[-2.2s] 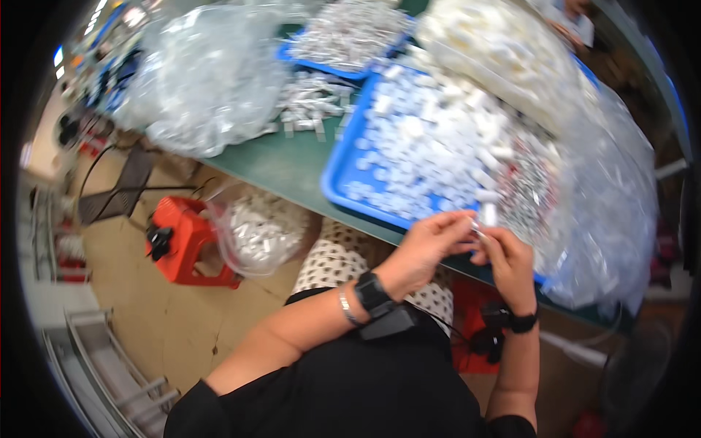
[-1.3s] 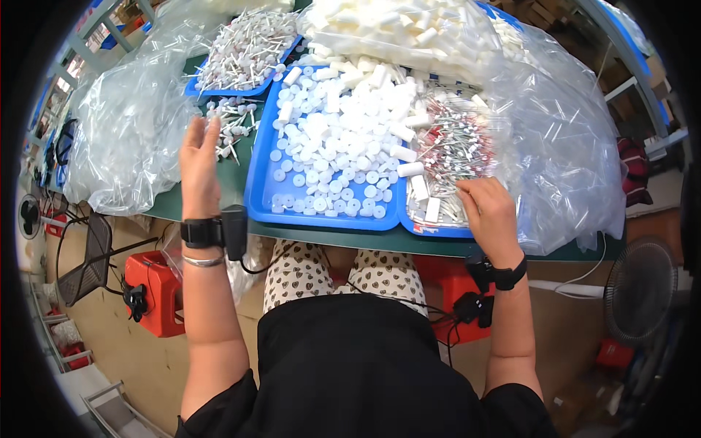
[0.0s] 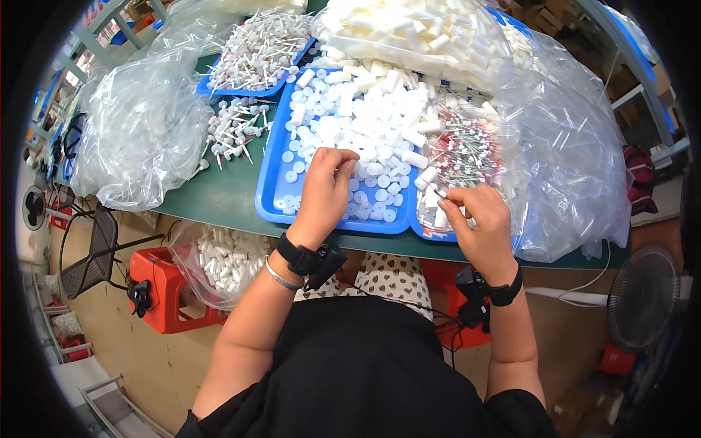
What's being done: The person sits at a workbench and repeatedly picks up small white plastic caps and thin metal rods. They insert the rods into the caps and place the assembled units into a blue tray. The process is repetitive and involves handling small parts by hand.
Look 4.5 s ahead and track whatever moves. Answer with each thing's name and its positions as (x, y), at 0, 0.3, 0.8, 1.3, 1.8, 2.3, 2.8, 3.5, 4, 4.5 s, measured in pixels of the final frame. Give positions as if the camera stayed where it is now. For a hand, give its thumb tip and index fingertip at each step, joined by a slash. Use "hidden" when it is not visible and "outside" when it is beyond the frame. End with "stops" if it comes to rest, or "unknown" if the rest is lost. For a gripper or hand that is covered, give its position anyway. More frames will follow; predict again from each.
white plastic cap: hidden (372, 183) (386, 202) (407, 214) (377, 198) (385, 203) (394, 203) (398, 204) (397, 207) hidden
thin metal rod: (441, 195) (419, 208) (412, 215) (413, 220) (404, 211) (409, 218) (415, 216) (418, 213) (408, 215) hidden
left hand: (353, 166)/(353, 159) (364, 177)/(374, 175) (377, 196)/(392, 194) (396, 215)/(412, 212) (368, 192)/(383, 189) (376, 196)/(389, 193) (384, 196)/(397, 192) (389, 201)/(399, 191) (385, 205)/(393, 189) (295, 146)/(282, 123)
right hand: (445, 205)/(451, 200) (427, 218)/(433, 213) (424, 224)/(427, 219) (416, 223)/(419, 223) (470, 224)/(469, 218) (476, 220)/(474, 225) (461, 221)/(466, 218) (436, 221)/(437, 214) (419, 216)/(410, 211) (469, 194)/(470, 186)

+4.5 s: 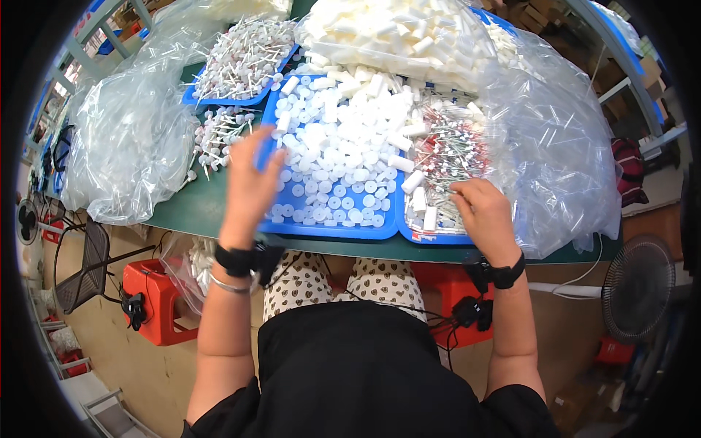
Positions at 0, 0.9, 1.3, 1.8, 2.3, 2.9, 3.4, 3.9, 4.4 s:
white plastic cap: hidden hidden (390, 207) (395, 217) (392, 217) (391, 216) (399, 219) (400, 223) (380, 207)
thin metal rod: hidden hidden (469, 193) (447, 200) (414, 223) (406, 233) (408, 227) (405, 228) (398, 227)
left hand: (281, 154)/(269, 132) (347, 189)/(350, 178) (380, 201)/(393, 195) (384, 212)/(399, 207) (384, 213)/(396, 207) (376, 208)/(395, 206) (390, 217)/(397, 207) (388, 222)/(401, 223) (371, 205)/(385, 205)
right hand: (457, 196)/(457, 188) (473, 164)/(473, 159) (473, 193)/(468, 187) (447, 203)/(444, 196) (425, 229)/(430, 222) (417, 243)/(418, 240) (414, 235)/(417, 229) (408, 236)/(410, 227) (448, 219)/(453, 215)

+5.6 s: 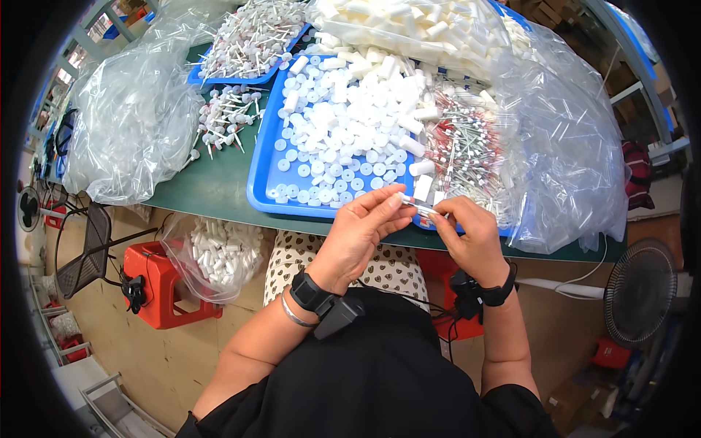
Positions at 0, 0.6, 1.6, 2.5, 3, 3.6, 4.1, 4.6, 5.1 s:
white plastic cap: (403, 198) (250, 116) hidden hidden hidden hidden hidden hidden hidden
white plastic cap: hidden hidden (396, 194) (402, 201) (406, 204) (369, 177) (381, 187) (394, 188) (408, 199)
thin metal rod: hidden hidden (474, 191) (445, 206) (416, 210) (392, 193) (406, 206) (419, 200) (420, 208)
left hand: (393, 197)/(402, 188) (259, 122)/(250, 108) (388, 185)/(403, 186) (390, 198)/(403, 192) (394, 202)/(406, 195) (355, 172)/(371, 168) (370, 183)/(383, 178) (386, 186)/(397, 176) (401, 203)/(410, 185)
right hand: (436, 215)/(440, 213) (450, 190)/(455, 185) (472, 191)/(463, 185) (440, 208)/(440, 199) (426, 215)/(428, 210) (464, 197)/(464, 191) (465, 205)/(467, 201) (449, 217)/(452, 210) (428, 211)/(423, 221)

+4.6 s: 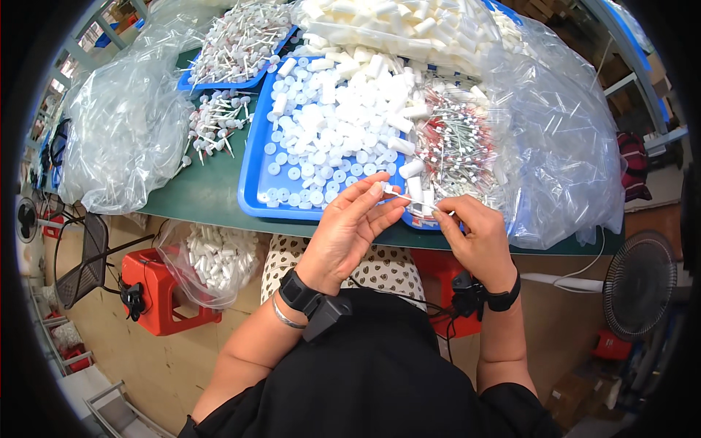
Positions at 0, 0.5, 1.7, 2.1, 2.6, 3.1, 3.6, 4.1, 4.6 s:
white plastic cap: (384, 188) (399, 199) hidden hidden hidden hidden hidden hidden hidden
white plastic cap: hidden hidden hidden hidden (388, 197) (386, 196) (384, 199) (395, 205) (402, 205)
thin metal rod: hidden hidden (480, 173) (462, 181) (436, 197) (427, 215) (430, 208) (413, 209) (409, 210)
left hand: (377, 186)/(387, 176) (392, 204)/(401, 185) (350, 183)/(350, 178) (346, 181)/(345, 176) (372, 192)/(387, 186) (371, 191)/(387, 189) (377, 194)/(388, 188) (382, 199)/(396, 193) (388, 199)/(403, 200)
right hand: (441, 216)/(444, 209) (420, 210)/(416, 221) (480, 173)/(472, 167) (462, 182)/(457, 173) (427, 202)/(428, 189) (420, 212)/(424, 203) (418, 211)/(422, 200) (412, 215)/(414, 205) (413, 220)/(412, 206)

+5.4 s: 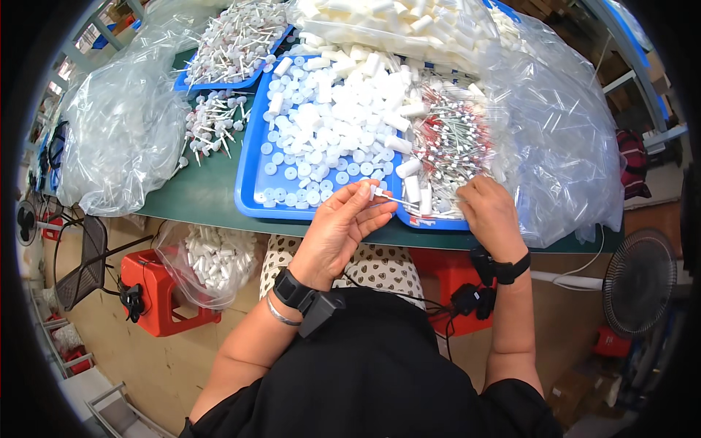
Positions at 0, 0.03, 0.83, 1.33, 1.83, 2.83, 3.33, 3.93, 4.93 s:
white plastic cap: hidden hidden hidden hidden hidden hidden (373, 194) (377, 195) (353, 179)
thin metal rod: hidden hidden hidden hidden hidden hidden (407, 209) (417, 208) (378, 192)
left hand: (364, 185)/(377, 183) (365, 186)/(378, 184) (370, 187)/(383, 183) (379, 201)/(390, 187) (356, 189)/(371, 182) (366, 186)/(367, 175) (363, 184)/(384, 186) (366, 187)/(385, 188) (342, 177)/(359, 175)
right hand: (465, 201)/(466, 200) (464, 201)/(465, 199) (435, 211)/(437, 204) (410, 210)/(406, 216) (386, 217)/(392, 199) (445, 179)/(442, 170) (414, 213)/(418, 210) (416, 211)/(423, 209) (470, 196)/(467, 188)

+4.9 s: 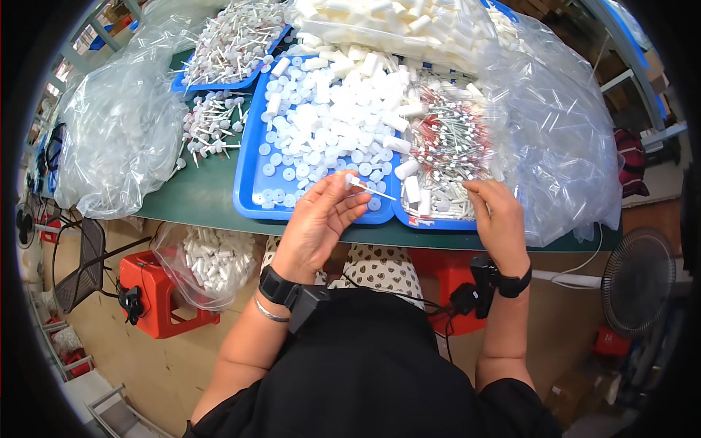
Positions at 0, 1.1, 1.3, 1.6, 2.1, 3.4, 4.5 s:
white plastic cap: (352, 180) (380, 191) (394, 201) (386, 202) (343, 174) hidden hidden
thin metal rod: (377, 193) (405, 202) (410, 205) (400, 207) (364, 184) hidden hidden
thin metal rod: hidden hidden hidden hidden hidden (417, 198) (403, 210)
left hand: (341, 177)/(358, 176) (370, 189)/(383, 182) (382, 200)/(393, 187) (377, 204)/(390, 187) (323, 175)/(336, 167) (349, 170)/(349, 167) (381, 201)/(393, 196)
right hand: (469, 196)/(466, 188) (436, 214)/(440, 210) (423, 212)/(426, 211) (412, 207)/(409, 211) (402, 213)/(404, 195) (420, 205)/(424, 201) (408, 216)/(410, 212)

